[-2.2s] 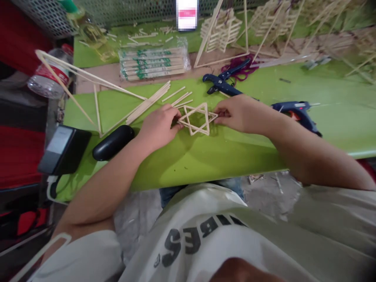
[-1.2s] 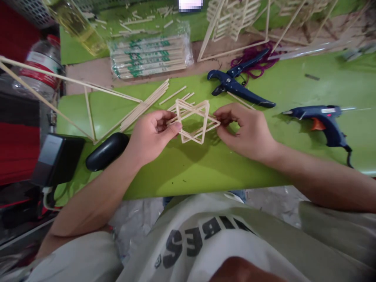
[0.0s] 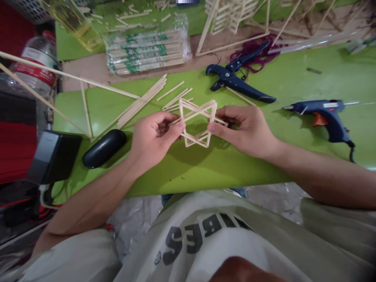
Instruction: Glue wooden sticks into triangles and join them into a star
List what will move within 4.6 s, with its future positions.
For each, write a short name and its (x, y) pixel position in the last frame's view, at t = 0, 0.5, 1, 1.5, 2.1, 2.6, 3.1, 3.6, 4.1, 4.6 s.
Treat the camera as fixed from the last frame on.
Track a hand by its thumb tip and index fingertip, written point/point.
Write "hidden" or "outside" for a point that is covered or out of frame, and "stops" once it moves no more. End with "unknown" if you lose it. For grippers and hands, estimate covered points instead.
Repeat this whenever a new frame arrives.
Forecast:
wooden stick star: (197, 122) (197, 124) (202, 127) (202, 128) (203, 129) (204, 128) (210, 137) (203, 136) (205, 126) (204, 126)
left hand: (192, 123)/(183, 123) (190, 123)/(184, 122) (192, 126)/(185, 132) (192, 130)/(185, 133) (191, 136)/(189, 131) (194, 135)/(185, 133) (192, 153)/(189, 124) (196, 156)/(181, 120) (187, 137)/(183, 117) (184, 121)/(182, 115)
right hand: (206, 126)/(221, 133) (205, 127)/(217, 128) (208, 123)/(211, 123) (207, 130)/(210, 125) (205, 134)/(211, 125) (210, 142)/(214, 123) (210, 153)/(217, 132) (207, 152)/(211, 139) (215, 138)/(219, 113) (222, 107)/(216, 109)

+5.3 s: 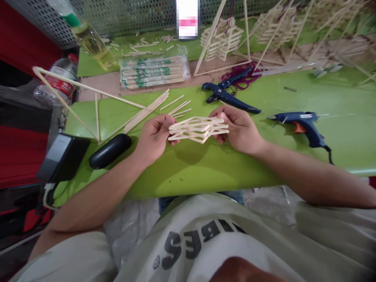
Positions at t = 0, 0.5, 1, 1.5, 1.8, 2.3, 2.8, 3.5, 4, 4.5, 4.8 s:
wooden stick star: (199, 129) (199, 132) (198, 132) (196, 131) (196, 130) (189, 125) (190, 125) stops
left hand: (177, 119)/(177, 134) (182, 125)/(176, 135) (182, 124)/(176, 135) (180, 121)/(180, 120) (180, 120)/(179, 121) (175, 114)/(171, 120) (171, 132)/(168, 128) (173, 137)/(170, 137) (175, 134)/(170, 136) stops
right hand: (217, 111)/(212, 123) (215, 114)/(216, 125) (214, 115)/(216, 125) (217, 113)/(213, 118) (216, 114)/(213, 114) (212, 127)/(214, 118) (205, 131)/(211, 130) (204, 138)/(209, 138) (204, 135)/(209, 139) (205, 134)/(208, 139) (205, 134)/(207, 137)

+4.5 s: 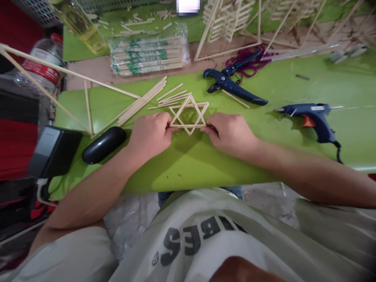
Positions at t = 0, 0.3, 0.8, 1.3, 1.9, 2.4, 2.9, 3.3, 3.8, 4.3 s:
left hand: (173, 126)/(168, 130) (173, 126)/(167, 130) (172, 127)/(167, 130) (177, 130)/(168, 118) (178, 128)/(180, 101) (181, 128)/(182, 105) (183, 130)/(182, 102) (185, 130)/(179, 105) (184, 130)/(184, 107) (184, 130)/(184, 109)
right hand: (205, 128)/(208, 132) (206, 127)/(207, 131) (205, 126)/(207, 130) (202, 131)/(207, 113) (205, 126)/(198, 108) (207, 124)/(195, 106) stops

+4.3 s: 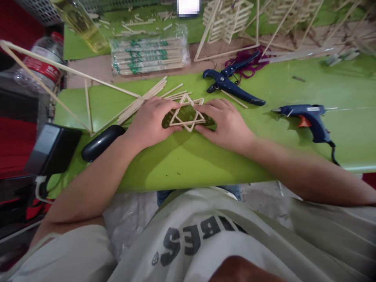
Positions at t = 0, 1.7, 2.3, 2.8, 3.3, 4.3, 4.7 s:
wooden stick star: (187, 113) (156, 31) stops
short wooden stick: hidden hidden hidden (160, 85) (202, 145) (198, 133) (199, 134)
short wooden stick: hidden hidden hidden (161, 75) (207, 131) stops
short wooden stick: hidden hidden hidden (164, 72) (205, 132) hidden hidden
left hand: (183, 129)/(183, 108) (175, 74)/(170, 68) (171, 100)/(169, 101) (162, 91)/(171, 100) (201, 140)/(198, 148) (194, 141)/(195, 135) (191, 141)/(194, 138)
right hand: (200, 126)/(193, 108) (266, 93)/(253, 100) (233, 119)/(234, 117) (248, 103)/(245, 115) (200, 136)/(205, 142) (206, 133)/(217, 137) (206, 134)/(215, 137)

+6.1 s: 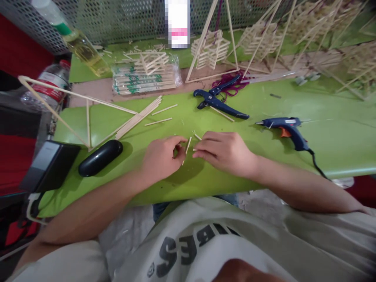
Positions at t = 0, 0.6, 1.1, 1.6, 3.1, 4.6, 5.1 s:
short wooden stick: (199, 139) (202, 142) (205, 144) (203, 143) (204, 142) (201, 144) (204, 146)
short wooden stick: hidden (190, 164) (202, 159) (199, 156) (199, 161) stops
left hand: (182, 148)/(187, 144) (176, 157)/(177, 156) (185, 168)/(185, 163) (183, 164)/(186, 161) (178, 161)/(188, 163) (182, 161)/(185, 167) (182, 167)/(186, 161)
right hand: (194, 153)/(195, 152) (197, 164)/(196, 161) (212, 157)/(220, 156) (217, 152)/(219, 155) (216, 154)/(217, 159) (216, 153)/(215, 157) (227, 134)/(228, 134)

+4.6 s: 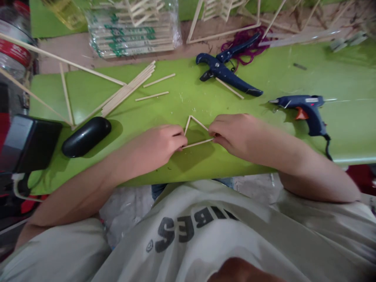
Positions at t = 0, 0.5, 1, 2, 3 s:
short wooden stick: (201, 125) (204, 127) (204, 127) (210, 129) (210, 130)
short wooden stick: (198, 143) (200, 143) (200, 143) (204, 141) (211, 139)
blue hot glue gun: (304, 105) (304, 105) (304, 105) (306, 149) (274, 141)
left hand: (179, 144)/(182, 150) (179, 150)/(184, 143) (191, 146)/(188, 137) (203, 141)/(199, 139) (204, 140)/(199, 145)
right hand: (218, 135)/(216, 141) (234, 112)/(235, 112) (309, 120)/(330, 114) (263, 159)/(268, 160) (261, 136)/(256, 140)

